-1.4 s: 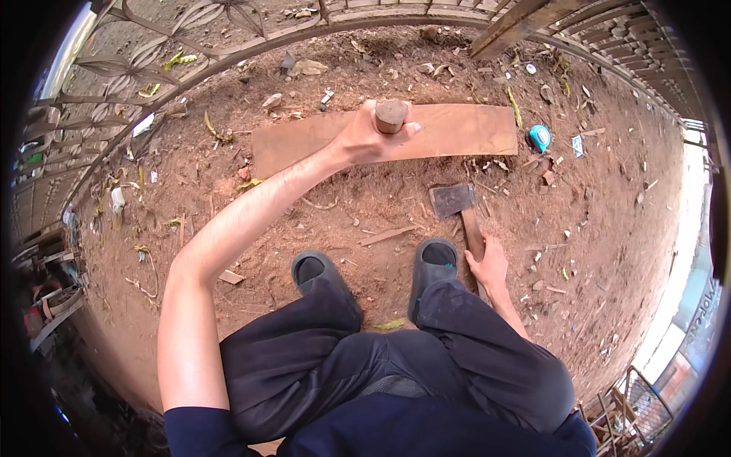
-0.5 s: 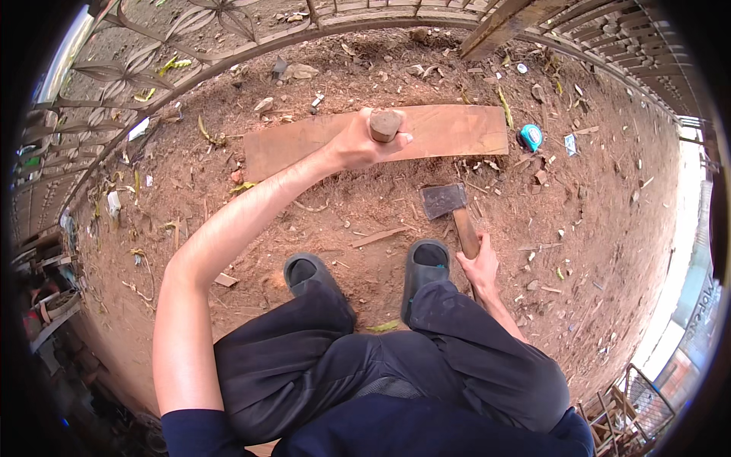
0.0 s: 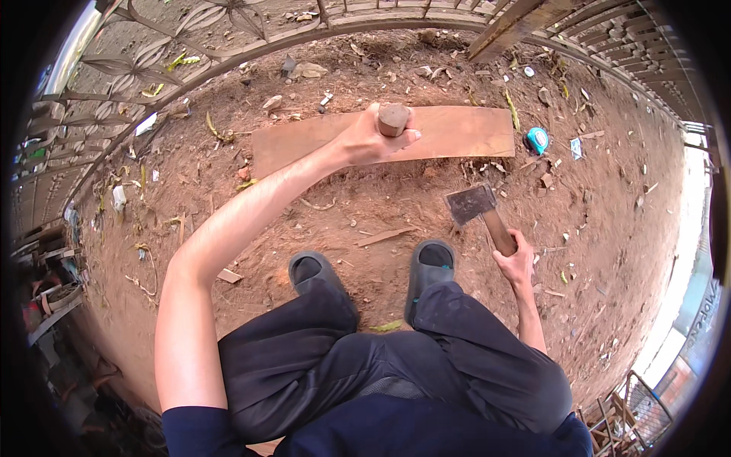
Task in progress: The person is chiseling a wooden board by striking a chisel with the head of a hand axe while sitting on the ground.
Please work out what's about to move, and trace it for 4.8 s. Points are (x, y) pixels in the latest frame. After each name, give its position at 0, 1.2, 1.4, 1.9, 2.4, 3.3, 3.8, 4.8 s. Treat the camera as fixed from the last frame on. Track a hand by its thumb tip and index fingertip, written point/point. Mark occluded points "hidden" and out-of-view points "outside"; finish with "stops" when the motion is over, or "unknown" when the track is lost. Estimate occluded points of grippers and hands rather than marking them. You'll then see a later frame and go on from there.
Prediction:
wooden-handled chisel: (392, 123) (376, 114) (375, 114) (384, 117) (391, 116) (399, 116) (392, 133) (387, 116)
hand axe with wooden handle: (497, 231) (482, 246) (481, 245) (484, 244) (486, 241) (487, 158) (472, 166) (466, 160)
left hand: (418, 137)/(402, 139) (390, 122)/(378, 120) (391, 121)/(378, 120) (412, 122)/(394, 123) (426, 108)/(406, 118) (430, 113)/(415, 124) (434, 117)/(427, 118) (417, 111)/(409, 120)
right hand: (497, 250)/(507, 232) (476, 261)/(488, 244) (475, 261)/(489, 244) (478, 262)/(493, 242) (487, 258)/(497, 235) (487, 203)/(483, 180) (480, 207)/(476, 194) (470, 190)/(474, 189)

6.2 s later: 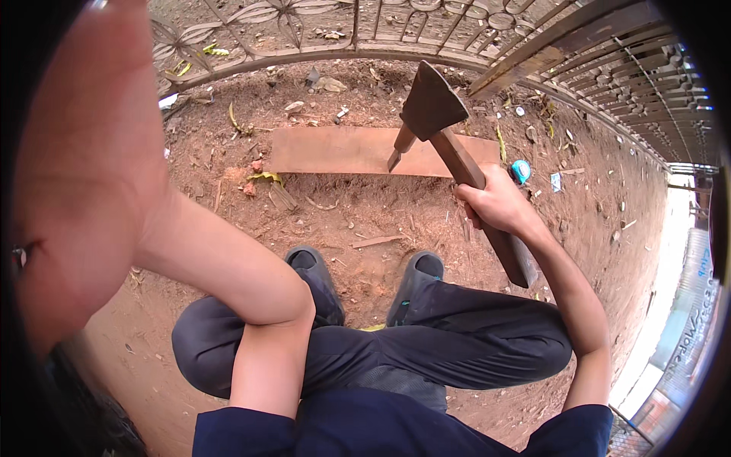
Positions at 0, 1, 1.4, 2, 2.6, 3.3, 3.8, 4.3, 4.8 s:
wooden-handled chisel: (402, 144) (402, 144) (402, 144) (396, 137) (401, 130) (403, 130) (399, 129) (400, 128) (396, 134)
hand axe with wooden handle: (461, 165) (466, 168) (464, 170) (458, 171) (462, 169) (466, 168) (501, 137) (468, 160) (465, 164)
right hand: (461, 193)/(468, 200) (462, 192)/(468, 204) (462, 193)/(470, 204) (457, 191)/(465, 202) (460, 191)/(467, 202) (461, 189)/(467, 195) (487, 166)/(489, 165) (466, 182)/(473, 190) (468, 181)/(470, 180)

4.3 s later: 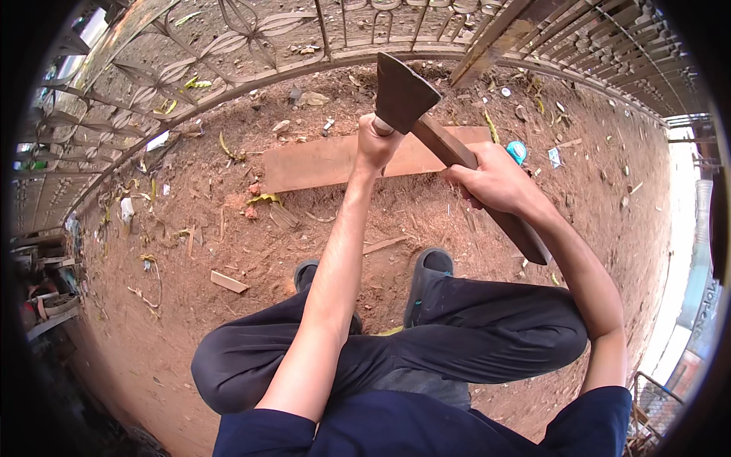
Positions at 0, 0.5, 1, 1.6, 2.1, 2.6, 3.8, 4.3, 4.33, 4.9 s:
wooden-handled chisel: (383, 131) (380, 137) (382, 135) (385, 137) (386, 138) (385, 138) (362, 125) (357, 70) (360, 64) (371, 130)
hand axe with wooden handle: (452, 152) (449, 156) (459, 138) (454, 152) (465, 125) (466, 124) (461, 154) (473, 167) (471, 169) (462, 170)
left hand: (404, 123)/(399, 134) (405, 124)/(397, 136) (403, 125)/(399, 135) (408, 128)/(403, 138) (409, 132)/(403, 140) (408, 133)/(399, 143) (375, 101)/(365, 114) (380, 47)/(368, 58) (387, 42)/(373, 53) (396, 125)/(377, 127)
right hand: (453, 174)/(462, 181) (454, 173)/(458, 172) (456, 167)/(462, 167) (454, 176)/(461, 177) (458, 159)/(460, 163) (452, 157)/(455, 156) (461, 176)/(468, 185) (471, 180)/(476, 180) (470, 180)/(475, 177) (473, 193)/(476, 170)

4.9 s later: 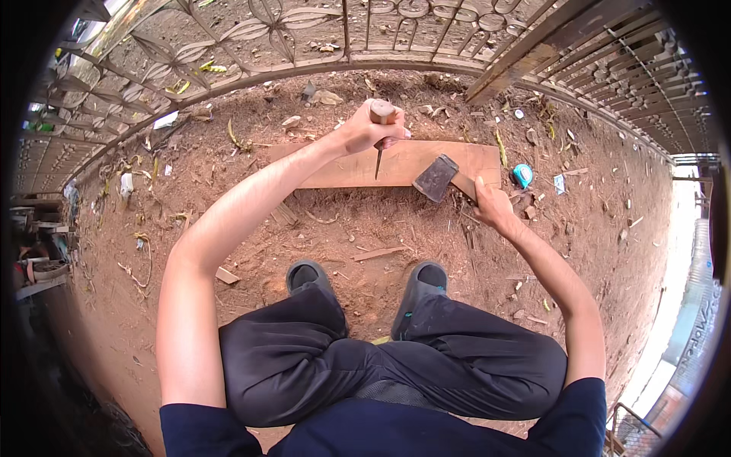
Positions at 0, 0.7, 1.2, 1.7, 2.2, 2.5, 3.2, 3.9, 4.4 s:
left hand: (407, 134)/(387, 134) (399, 126)/(381, 126) (398, 124)/(382, 126) (406, 119)/(392, 121) (409, 117)/(391, 118) (409, 117)/(392, 118) (411, 115)/(393, 118) (412, 134)/(399, 142) (411, 137)/(397, 145)
right hand: (475, 210)/(480, 187) (461, 216)/(473, 195) stops

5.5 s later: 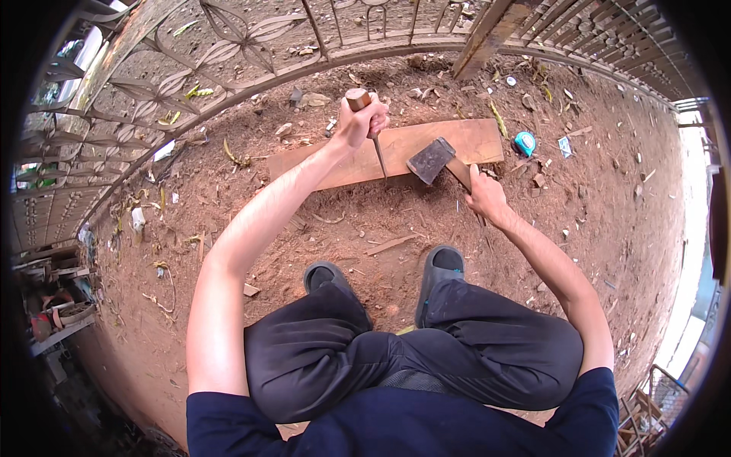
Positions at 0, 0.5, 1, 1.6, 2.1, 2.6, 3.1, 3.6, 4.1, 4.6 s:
left hand: (386, 106)/(370, 115) (392, 103)/(376, 112) (402, 103)/(389, 107) (393, 100)/(377, 109) (390, 102)/(373, 109) (388, 95)/(372, 102) (384, 97)/(370, 106) (385, 100)/(369, 107) (384, 100)/(368, 108) (397, 98)/(385, 106)

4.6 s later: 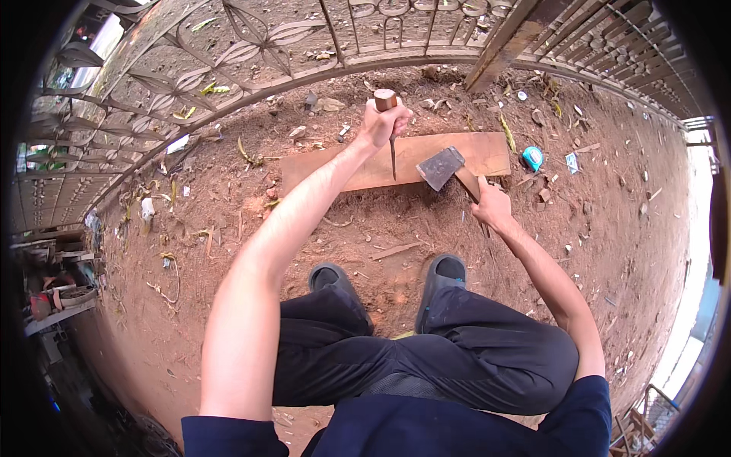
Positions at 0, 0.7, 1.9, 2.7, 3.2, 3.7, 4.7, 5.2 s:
wooden-handled chisel: (389, 126) (397, 132) (395, 140) (384, 132) (377, 128) (387, 136) (388, 138) (396, 134)
hand axe with wooden handle: (471, 184) (465, 165) (446, 167) (467, 167) (526, 152) (472, 170) (468, 139) (432, 178)
left hand: (410, 109)/(399, 115) (419, 120)/(412, 130) (418, 120)/(411, 131) (398, 115)/(386, 123) (391, 105)/(384, 120) (408, 115)/(400, 132) (404, 123)/(400, 137) (415, 128)/(410, 128)
right hand: (477, 204)/(483, 181) (457, 191)/(460, 186) (444, 186)/(443, 182) (456, 190)/(456, 191) (520, 193)/(517, 185) (469, 189)/(470, 175) (449, 177)/(443, 164) (420, 206)/(418, 174)

